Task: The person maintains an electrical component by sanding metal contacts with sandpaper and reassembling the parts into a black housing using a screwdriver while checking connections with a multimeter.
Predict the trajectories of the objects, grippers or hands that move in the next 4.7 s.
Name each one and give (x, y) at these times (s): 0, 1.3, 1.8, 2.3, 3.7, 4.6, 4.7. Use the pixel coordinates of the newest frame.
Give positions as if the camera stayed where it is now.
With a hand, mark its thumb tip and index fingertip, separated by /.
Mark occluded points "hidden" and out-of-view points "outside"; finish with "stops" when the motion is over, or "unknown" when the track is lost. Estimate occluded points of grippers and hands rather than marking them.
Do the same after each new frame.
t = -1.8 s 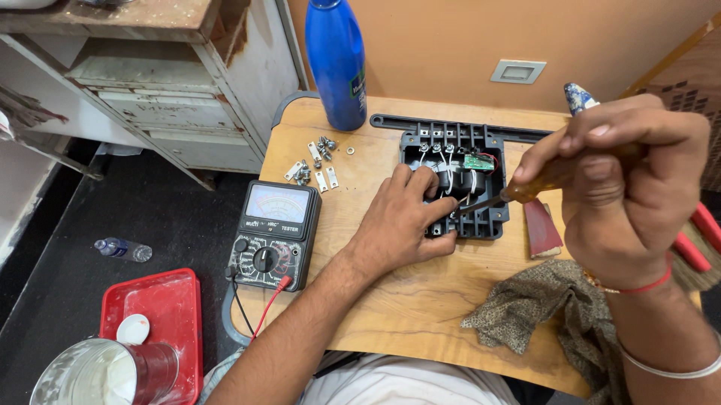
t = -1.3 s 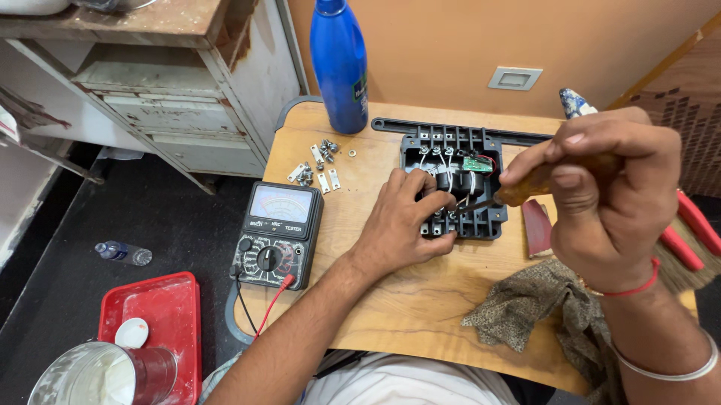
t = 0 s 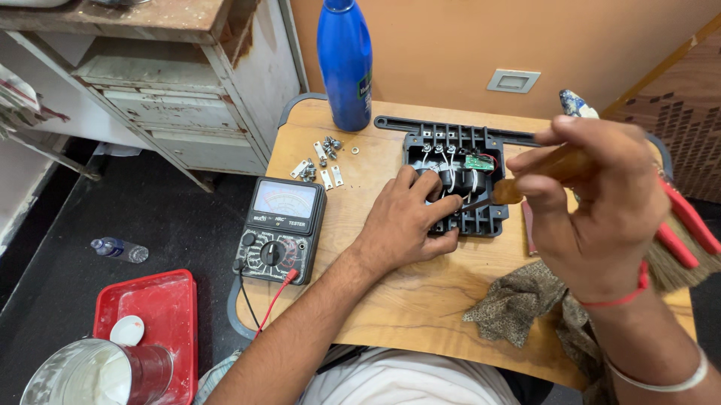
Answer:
amber-handled screwdriver: (518, 188) (505, 171) (504, 163) (498, 179) (498, 166) (509, 145) (506, 144)
right hand: (519, 177)/(564, 124) (504, 161)/(552, 103) (493, 144)/(530, 74) (491, 177)/(516, 117) (498, 149)/(547, 94) (508, 132)/(563, 79) (508, 130)/(556, 75)

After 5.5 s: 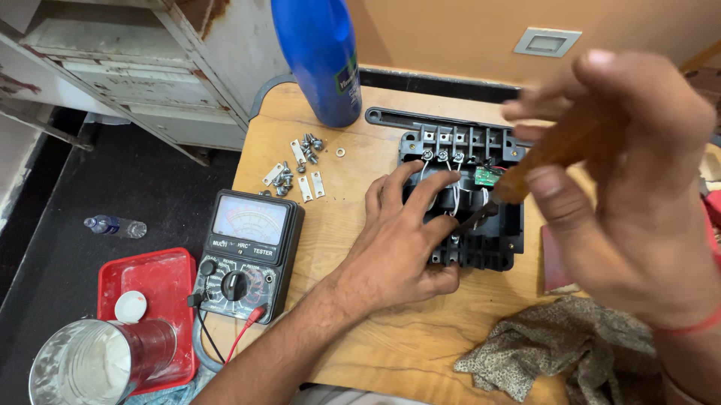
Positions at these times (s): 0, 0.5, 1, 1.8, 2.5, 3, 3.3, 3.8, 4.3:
amber-handled screwdriver: (523, 178) (523, 191) (521, 228) (584, 245) (496, 247) (481, 229) (477, 224) (500, 205) (488, 220)
right hand: (523, 174)/(597, 69) (532, 176)/(575, 79) (523, 216)/(567, 121) (657, 227)/(720, 153) (462, 256)/(464, 232) (459, 249)/(460, 236) (460, 249)/(467, 239) (473, 232)/(472, 228) (461, 237)/(466, 229)

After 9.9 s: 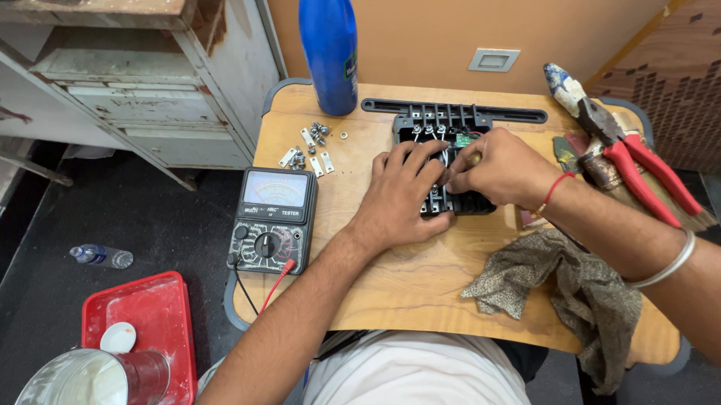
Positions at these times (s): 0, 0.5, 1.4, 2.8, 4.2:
amber-handled screwdriver: (475, 160) (502, 178) (483, 164) (482, 165) (529, 143)
right hand: (450, 187)/(454, 185) (450, 189)/(462, 187) (456, 182)/(457, 185) (455, 189)/(470, 183) (627, 72)/(599, 114)

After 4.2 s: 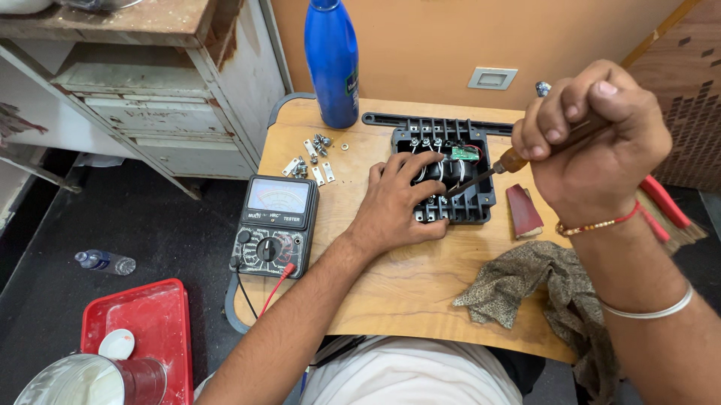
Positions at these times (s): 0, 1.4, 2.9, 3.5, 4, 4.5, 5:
amber-handled screwdriver: (518, 158) (497, 154) (480, 150) (494, 161) (488, 149) (488, 143) (493, 146)
right hand: (607, 93)/(583, 131) (494, 129)/(529, 90) (467, 128)/(494, 74) (490, 111)/(520, 90) (479, 117)/(509, 81) (497, 120)/(501, 79) (501, 105)/(508, 78)

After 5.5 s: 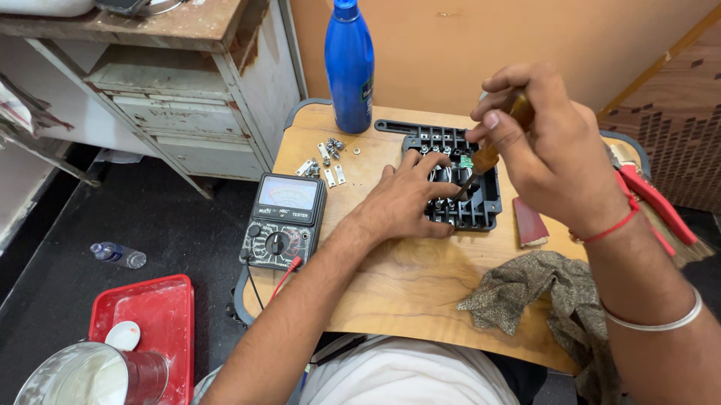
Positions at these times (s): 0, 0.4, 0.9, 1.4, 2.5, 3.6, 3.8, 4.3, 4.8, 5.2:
amber-handled screwdriver: (488, 154) (487, 154) (489, 159) (515, 151) (492, 174) (481, 163) (489, 168) (484, 160) (475, 156) (488, 149)
left hand: (444, 240)/(456, 200) (435, 241)/(460, 202) (406, 244)/(462, 206) (427, 238)/(463, 197) stops
right hand: (493, 113)/(497, 86) (495, 111)/(494, 88) (493, 116)/(495, 95) (497, 161)/(507, 150) (472, 121)/(507, 120) (470, 142)/(467, 104) (475, 120)/(504, 96) (463, 130)/(487, 105) (449, 147)/(472, 114) (488, 109)/(507, 76)

